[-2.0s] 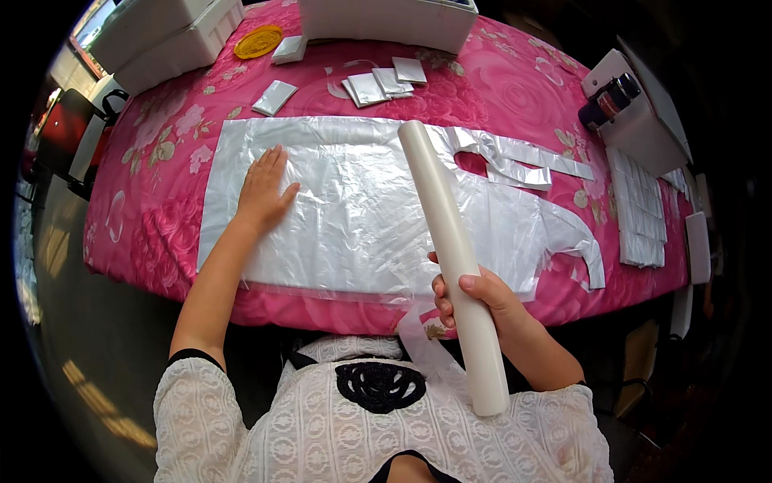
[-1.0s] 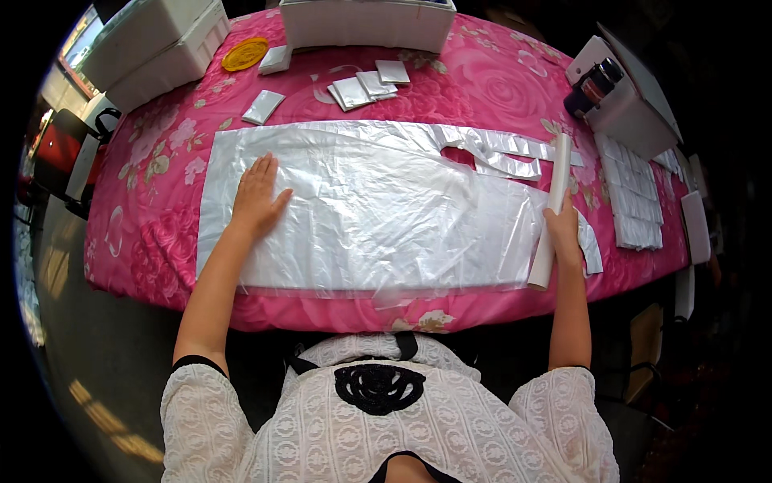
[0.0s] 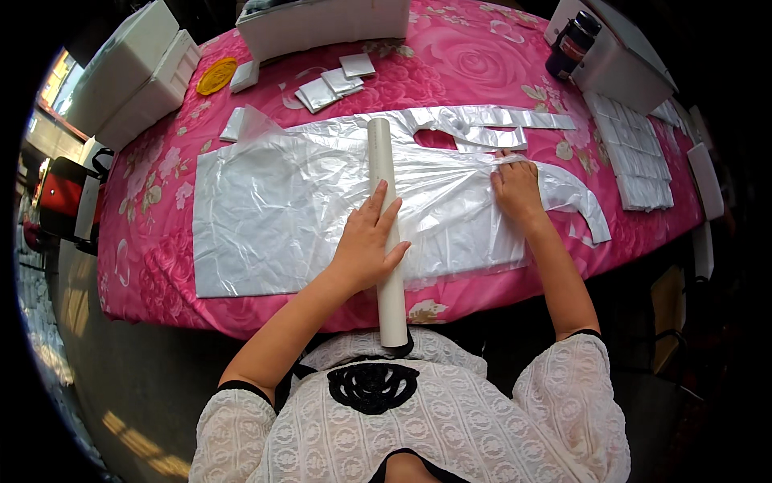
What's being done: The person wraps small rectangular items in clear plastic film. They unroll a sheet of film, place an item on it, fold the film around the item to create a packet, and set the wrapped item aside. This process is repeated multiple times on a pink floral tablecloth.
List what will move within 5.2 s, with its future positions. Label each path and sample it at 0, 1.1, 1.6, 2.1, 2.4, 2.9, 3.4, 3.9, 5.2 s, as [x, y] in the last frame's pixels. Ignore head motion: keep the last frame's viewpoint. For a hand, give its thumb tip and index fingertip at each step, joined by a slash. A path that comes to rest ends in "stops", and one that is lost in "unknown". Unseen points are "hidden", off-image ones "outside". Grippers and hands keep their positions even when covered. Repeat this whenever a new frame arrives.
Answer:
long white tube: [387, 227] [366, 223] stops
thin clear plastic sheet: [386, 199] [368, 206] [374, 205] [367, 206] [366, 205] [365, 204] [374, 201] [382, 203] [378, 217]
left hand: [401, 245]/[397, 200] [251, 221]/[221, 195] unknown
right hand: [491, 175]/[497, 153] [476, 178]/[478, 154] [504, 159]/[506, 151] [378, 151]/[379, 141] [379, 120]/[383, 120] [405, 212]/[402, 182] [510, 177]/[513, 162] [522, 178]/[525, 175] [367, 331]/[348, 279]

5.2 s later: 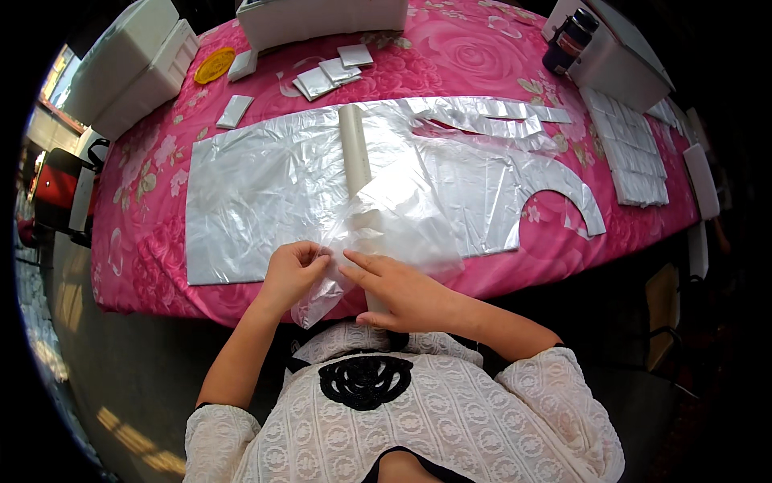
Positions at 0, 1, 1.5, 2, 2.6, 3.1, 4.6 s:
thin clear plastic sheet: [374, 203] [369, 203] [370, 203] [364, 212] [365, 208] [379, 201] [352, 205]
left hand: [329, 256]/[328, 256] [362, 252]/[341, 259] [352, 245]/[342, 255] [332, 226]/[334, 220] [344, 238]/[335, 235] [305, 226]/[307, 231] [244, 205]/[251, 212]
right hand: [361, 318]/[343, 265] [360, 265]/[365, 250] [395, 232]/[398, 235] [410, 289]/[404, 262] [386, 236]/[391, 236] [584, 165]/[584, 162] [383, 314]/[418, 250]

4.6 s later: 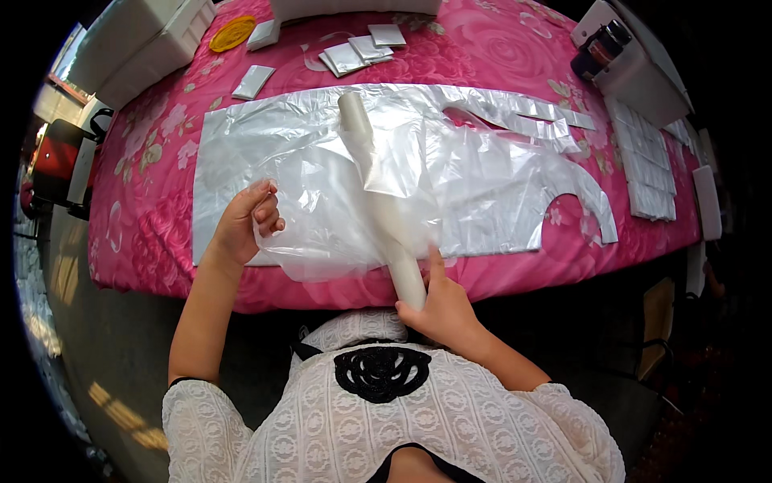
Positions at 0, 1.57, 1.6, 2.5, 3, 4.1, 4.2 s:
long white tube: [381, 203] [427, 200] stops
thin clear plastic sheet: [380, 191] [400, 177] [399, 177] [400, 177] [392, 178] [397, 172] [394, 162]
left hand: [263, 182]/[270, 191] [408, 220]/[408, 178] [408, 220]/[409, 178] [408, 221]/[410, 178] [413, 223]/[411, 179] [411, 219]/[412, 175] [405, 207]/[396, 161]
right hand: [402, 306]/[441, 242] [420, 172]/[427, 164] [421, 166]/[431, 156] [427, 153]/[431, 151] [477, 159]/[488, 134] [501, 40]/[499, 29] [435, 80]/[430, 44]

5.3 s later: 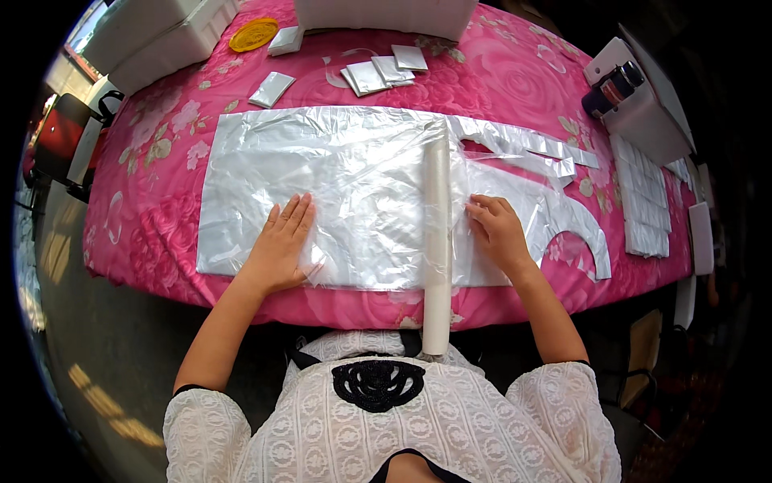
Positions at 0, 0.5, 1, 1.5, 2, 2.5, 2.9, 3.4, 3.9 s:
long white tube: [438, 232] [438, 232] [434, 234] [403, 228] [378, 228] [384, 229] [380, 228] [369, 225] [306, 222]
thin clear plastic sheet: [392, 203] [396, 203] [386, 209] [371, 204] [350, 210] [361, 206] [375, 195] [358, 198] [347, 188]
left hand: [316, 263]/[310, 205] [299, 255]/[311, 225] [325, 251]/[327, 216] [307, 242]/[312, 230] [291, 285]/[296, 274] [397, 310]/[405, 267] [389, 312]/[395, 265] [379, 308]/[385, 266] [296, 299]/[278, 270]
right hand: [476, 218]/[470, 204] [544, 193]/[544, 182] [439, 287]/[431, 250] [374, 310]/[359, 267] [400, 204]/[369, 174] [410, 120]/[399, 113] [582, 139]/[570, 135] [395, 242]/[382, 214] [275, 243]/[275, 225]

